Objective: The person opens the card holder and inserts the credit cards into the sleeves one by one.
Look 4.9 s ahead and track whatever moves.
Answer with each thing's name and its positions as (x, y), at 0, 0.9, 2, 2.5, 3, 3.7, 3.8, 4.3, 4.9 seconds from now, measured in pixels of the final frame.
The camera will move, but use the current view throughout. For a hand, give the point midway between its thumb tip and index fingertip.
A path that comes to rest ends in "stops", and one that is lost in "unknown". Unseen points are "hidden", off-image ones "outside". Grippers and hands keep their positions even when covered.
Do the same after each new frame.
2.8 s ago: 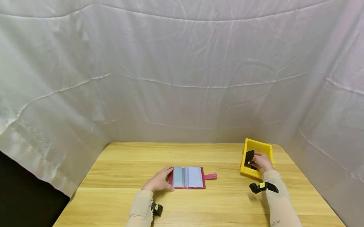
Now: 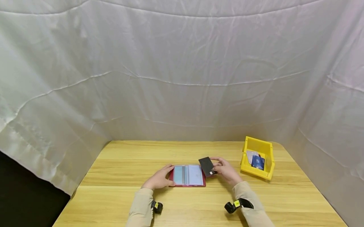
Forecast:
black credit card: (207, 167) (195, 172) (193, 171) (191, 171) (189, 172) (185, 173) (185, 173) (182, 174) (180, 174)
right hand: (213, 164) (200, 169) (198, 168) (195, 168) (193, 168) (191, 168) (191, 168) (188, 169) (185, 169)

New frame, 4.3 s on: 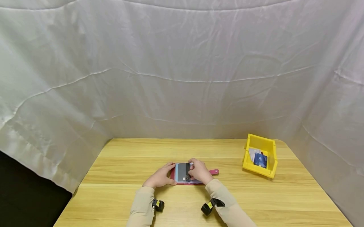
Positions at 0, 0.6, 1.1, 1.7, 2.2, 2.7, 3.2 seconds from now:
right hand: (189, 167) (187, 167) (187, 167) (188, 169) (191, 168) (202, 168) (219, 168)

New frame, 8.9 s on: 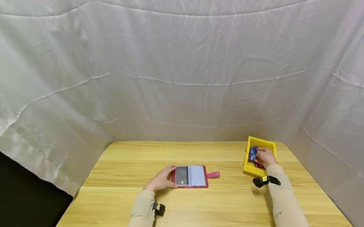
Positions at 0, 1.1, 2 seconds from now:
blue credit card: (253, 154) (256, 151) (242, 152)
right hand: (259, 151) (264, 149) (248, 152)

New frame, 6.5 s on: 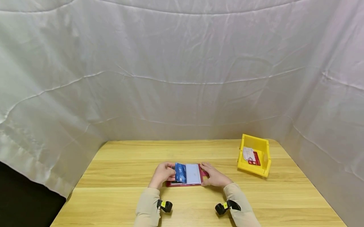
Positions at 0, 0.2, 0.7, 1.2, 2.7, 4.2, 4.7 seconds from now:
blue credit card: (180, 173) (180, 173) (181, 172) (184, 173) (191, 173) stops
left hand: (176, 169) (176, 169) (177, 168) (179, 168) (186, 171) (193, 171) (194, 173)

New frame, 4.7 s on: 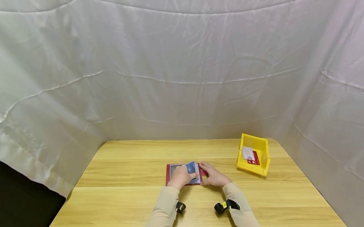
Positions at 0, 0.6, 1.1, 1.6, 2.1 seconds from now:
left hand: (194, 172) (189, 169) (179, 169) (173, 170) (171, 171)

